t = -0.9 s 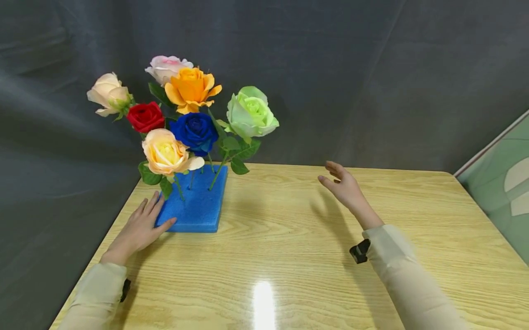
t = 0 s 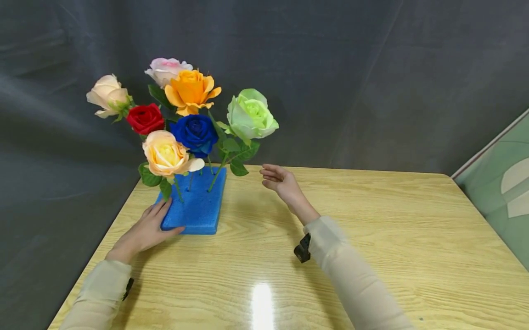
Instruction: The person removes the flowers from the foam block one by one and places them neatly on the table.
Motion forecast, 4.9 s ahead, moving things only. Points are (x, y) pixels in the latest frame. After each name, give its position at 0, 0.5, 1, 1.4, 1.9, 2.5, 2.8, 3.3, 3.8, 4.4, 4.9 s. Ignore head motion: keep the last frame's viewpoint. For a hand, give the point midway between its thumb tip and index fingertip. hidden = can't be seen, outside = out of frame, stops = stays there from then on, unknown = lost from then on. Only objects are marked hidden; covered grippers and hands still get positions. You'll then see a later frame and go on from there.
light green rose: (243, 133) (243, 133) (243, 133) (246, 144) (244, 143) (254, 135) (259, 132) (267, 130) (287, 114) (309, 110) (334, 112)
right hand: (269, 173) (243, 178) (230, 173) (222, 178) (220, 176) (223, 170) (227, 166) (233, 163) (253, 154) (291, 159) (332, 168)

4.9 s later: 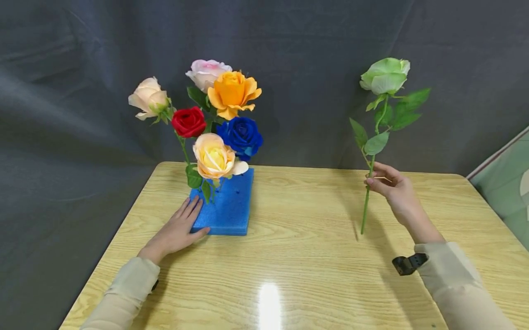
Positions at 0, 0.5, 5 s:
light green rose: (384, 114) (418, 123) (475, 212)
right hand: (374, 172) (419, 178) (416, 175)

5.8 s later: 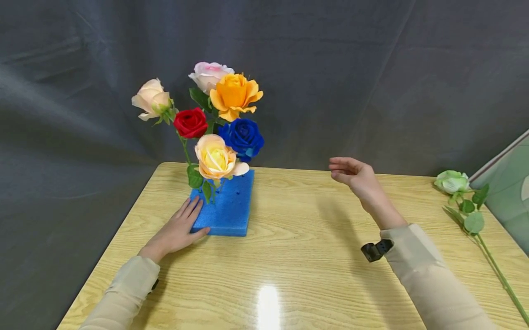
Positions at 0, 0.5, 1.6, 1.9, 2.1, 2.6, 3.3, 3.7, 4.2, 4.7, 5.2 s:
peach rose with yellow center: (214, 166) (214, 166) (214, 166) (214, 166) (214, 166) (214, 166) (230, 169) (245, 161) (251, 157) (259, 156) (296, 149)
right hand: (336, 167) (296, 173) (247, 187) (237, 190) (231, 193) (222, 196) (226, 194) (231, 188) (234, 184) (240, 181) (260, 174)

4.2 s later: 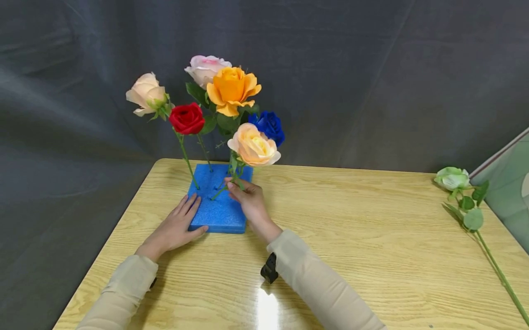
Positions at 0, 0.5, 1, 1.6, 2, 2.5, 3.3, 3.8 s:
peach rose with yellow center: (249, 154) (258, 152) (295, 146) (331, 135) (351, 134) (360, 130) (392, 136) (412, 149)
right hand: (232, 181) (238, 178) (259, 171) (290, 160) (313, 160) (335, 165) (375, 174) (407, 182)

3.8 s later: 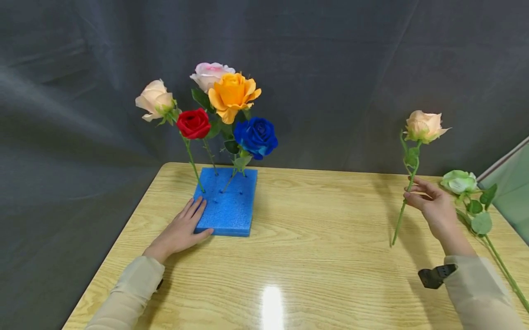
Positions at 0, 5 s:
peach rose with yellow center: (416, 151) (431, 210)

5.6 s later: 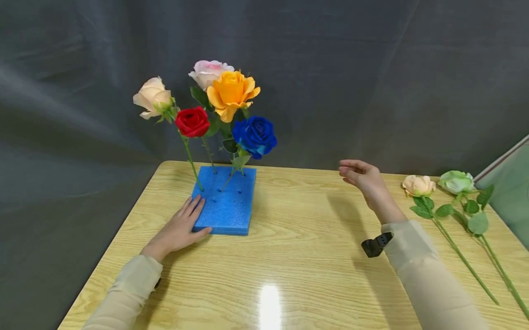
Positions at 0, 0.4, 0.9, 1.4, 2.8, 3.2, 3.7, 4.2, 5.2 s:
blue rose: (250, 146) (250, 146) (250, 146) (250, 146) (264, 160) (268, 159) (278, 161) (277, 159) (331, 119)
right hand: (347, 166) (308, 166) (268, 174) (250, 175) (241, 178) (243, 175) (247, 175) (247, 173) (299, 151)

